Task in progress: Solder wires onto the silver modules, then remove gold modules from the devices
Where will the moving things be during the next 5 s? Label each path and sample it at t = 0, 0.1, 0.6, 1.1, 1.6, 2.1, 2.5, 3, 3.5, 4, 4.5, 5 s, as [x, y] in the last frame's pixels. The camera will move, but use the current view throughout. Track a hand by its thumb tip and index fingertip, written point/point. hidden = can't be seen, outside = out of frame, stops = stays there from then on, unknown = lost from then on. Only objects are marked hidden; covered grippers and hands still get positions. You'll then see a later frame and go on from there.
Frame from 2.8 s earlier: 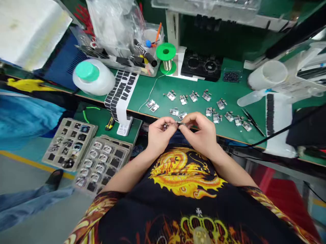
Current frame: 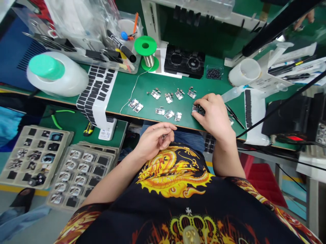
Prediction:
small silver module: [197, 108] [199, 108] [185, 122] [178, 132] [174, 126] [173, 127] [170, 125] [165, 126] [158, 127] [158, 129] [164, 123] [176, 119]
handful of tiny dark parts: [164, 137] [164, 137] [162, 128] [161, 130] [158, 129] [157, 129] [155, 128] [148, 126] hidden hidden hidden [157, 128]
left hand: [173, 129]/[175, 129] [173, 131]/[175, 130] [175, 127]/[174, 129] [174, 131]/[173, 131] [171, 129]/[171, 129] [169, 128]/[170, 130] [166, 126]/[167, 128] [160, 122]/[161, 126] [158, 124]/[161, 128] [159, 127]/[161, 130] [160, 124]/[161, 129] [162, 129]/[159, 129]
right hand: [195, 110]/[193, 106] [195, 110]/[194, 106] [184, 125]/[176, 116] [178, 136]/[163, 123] [178, 127]/[176, 125] [178, 126]/[171, 123] [174, 126]/[167, 121] [168, 132]/[157, 120] [167, 132]/[161, 127] [168, 132]/[161, 131] [170, 125]/[167, 124] [182, 117]/[180, 117]

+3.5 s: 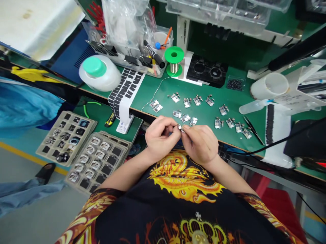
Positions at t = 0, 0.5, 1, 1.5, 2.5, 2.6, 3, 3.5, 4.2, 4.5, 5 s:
small silver module: [180, 127] [180, 130] [183, 125] [193, 124] [196, 125] stops
small silver module: [219, 123] [219, 123] [219, 123] hidden hidden hidden [218, 123] [211, 124] [209, 130] [197, 134] [189, 135]
handful of tiny dark parts: hidden hidden hidden [174, 129] hidden hidden hidden hidden hidden [180, 135] [175, 134]
left hand: [176, 126]/[178, 129] [177, 128]/[179, 131] [177, 126]/[178, 130] [179, 131]/[175, 131] [181, 140]/[182, 137] [182, 140]/[183, 137] [196, 138]/[200, 137] [196, 138]/[196, 141] [195, 135]/[195, 137] [194, 138]/[191, 138] [188, 134]/[187, 135]
right hand: [184, 134]/[181, 128] [184, 135]/[181, 132] [187, 128]/[185, 127] [198, 123]/[195, 122] [202, 115]/[197, 115] [218, 113]/[210, 110] [221, 125]/[223, 121] [214, 126]/[213, 121] [216, 129]/[212, 126] [203, 132]/[198, 132] [195, 136]/[191, 135]

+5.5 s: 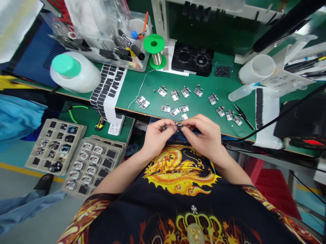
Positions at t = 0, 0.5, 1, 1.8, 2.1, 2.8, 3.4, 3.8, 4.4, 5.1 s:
small silver module: [179, 126] [175, 125] [172, 121] [181, 119] [192, 109] [193, 117] [197, 113] stops
small silver module: [221, 111] [221, 111] [221, 111] [221, 111] [221, 111] [221, 111] hidden hidden [216, 113] [212, 117]
handful of tiny dark parts: [164, 127] [161, 126] [160, 123] [165, 121] [165, 121] [178, 131] hidden hidden hidden hidden
left hand: [177, 126]/[176, 128] [174, 124]/[174, 125] [171, 121]/[172, 122] [176, 119]/[176, 123] [177, 121]/[176, 123] [182, 137]/[182, 133] [186, 138]/[185, 136] [185, 135]/[185, 135] [188, 133]/[186, 138] [188, 129]/[187, 134]
right hand: [185, 126]/[181, 126] [181, 129]/[177, 127] [177, 128]/[174, 127] [187, 120]/[184, 119] [198, 110]/[194, 111] [195, 113]/[193, 116] [215, 113]/[215, 108] [214, 111]/[210, 111] [218, 114]/[218, 112] [217, 118]/[218, 119]

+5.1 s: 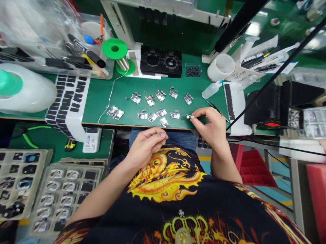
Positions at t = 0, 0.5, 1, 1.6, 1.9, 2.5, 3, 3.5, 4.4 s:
small silver module: [189, 117] [168, 129] [161, 133] [156, 132] [157, 131] [157, 130] [184, 120] [183, 120] [183, 114]
left hand: [167, 133]/[167, 138] [165, 132]/[165, 132] [162, 131]/[161, 131] [158, 131]/[155, 129] [160, 131]/[156, 129] [157, 133]/[156, 133] [164, 139]/[162, 138] [168, 144]/[168, 139] [167, 144]/[166, 140]
right hand: [193, 117]/[194, 118] [173, 129]/[173, 127] [167, 137]/[164, 135] [162, 139]/[158, 139] [165, 135]/[157, 133] [163, 133]/[162, 133] [190, 118]/[188, 118] [186, 118]/[184, 119] [201, 112]/[197, 110]

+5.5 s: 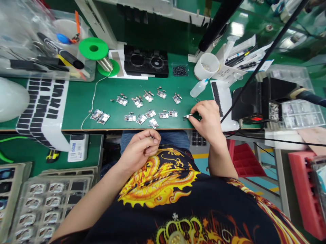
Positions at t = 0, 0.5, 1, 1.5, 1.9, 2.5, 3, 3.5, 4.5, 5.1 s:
small silver module: [188, 117] [162, 131] [157, 136] [153, 135] [151, 135] [155, 133] [171, 123] [172, 119] stops
small silver module: [196, 114] [196, 114] [196, 114] [196, 114] [196, 114] [196, 114] [196, 114] [196, 114] [173, 128] [161, 135]
handful of tiny dark parts: hidden [144, 135] [141, 135] [138, 136] [135, 139] [141, 139] [146, 139] [148, 138] hidden [144, 137]
left hand: [160, 141]/[158, 140] [158, 133]/[157, 134] [155, 134]/[155, 135] [150, 134]/[151, 134] [148, 134]/[150, 137] [150, 136]/[152, 138] [152, 141]/[150, 141] [154, 146]/[155, 140] [161, 133]/[160, 133] [159, 135]/[157, 135]
right hand: [190, 115]/[190, 114] [169, 132]/[166, 130] [161, 140]/[157, 137] [156, 146]/[149, 145] [155, 144]/[151, 143] [161, 135]/[160, 137] [175, 119]/[174, 119] [180, 119]/[177, 120] [179, 127]/[180, 128] [166, 137]/[167, 139]

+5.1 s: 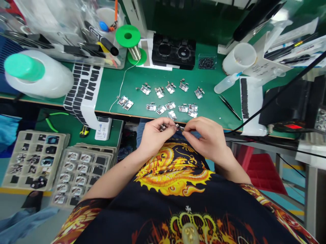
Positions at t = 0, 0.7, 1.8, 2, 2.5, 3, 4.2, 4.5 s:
small silver module: [180, 128] [175, 128] [197, 114] [203, 113] stops
small silver module: [199, 93] [199, 93] [199, 93] [199, 93] [199, 93] [198, 91] [175, 125] [170, 125]
left hand: [177, 128]/[175, 128] [170, 125]/[170, 126] [177, 128]/[175, 127] [173, 128]/[171, 127] [174, 134]/[175, 129] [177, 129]/[175, 133] [174, 124]/[172, 125] [170, 124]/[169, 124]
right hand: [185, 130]/[186, 133] [179, 135]/[176, 136] [202, 116]/[201, 117] [209, 113]/[206, 114] [212, 109]/[208, 110] [200, 94]/[201, 94] [180, 128]/[178, 127] [175, 133]/[172, 130]

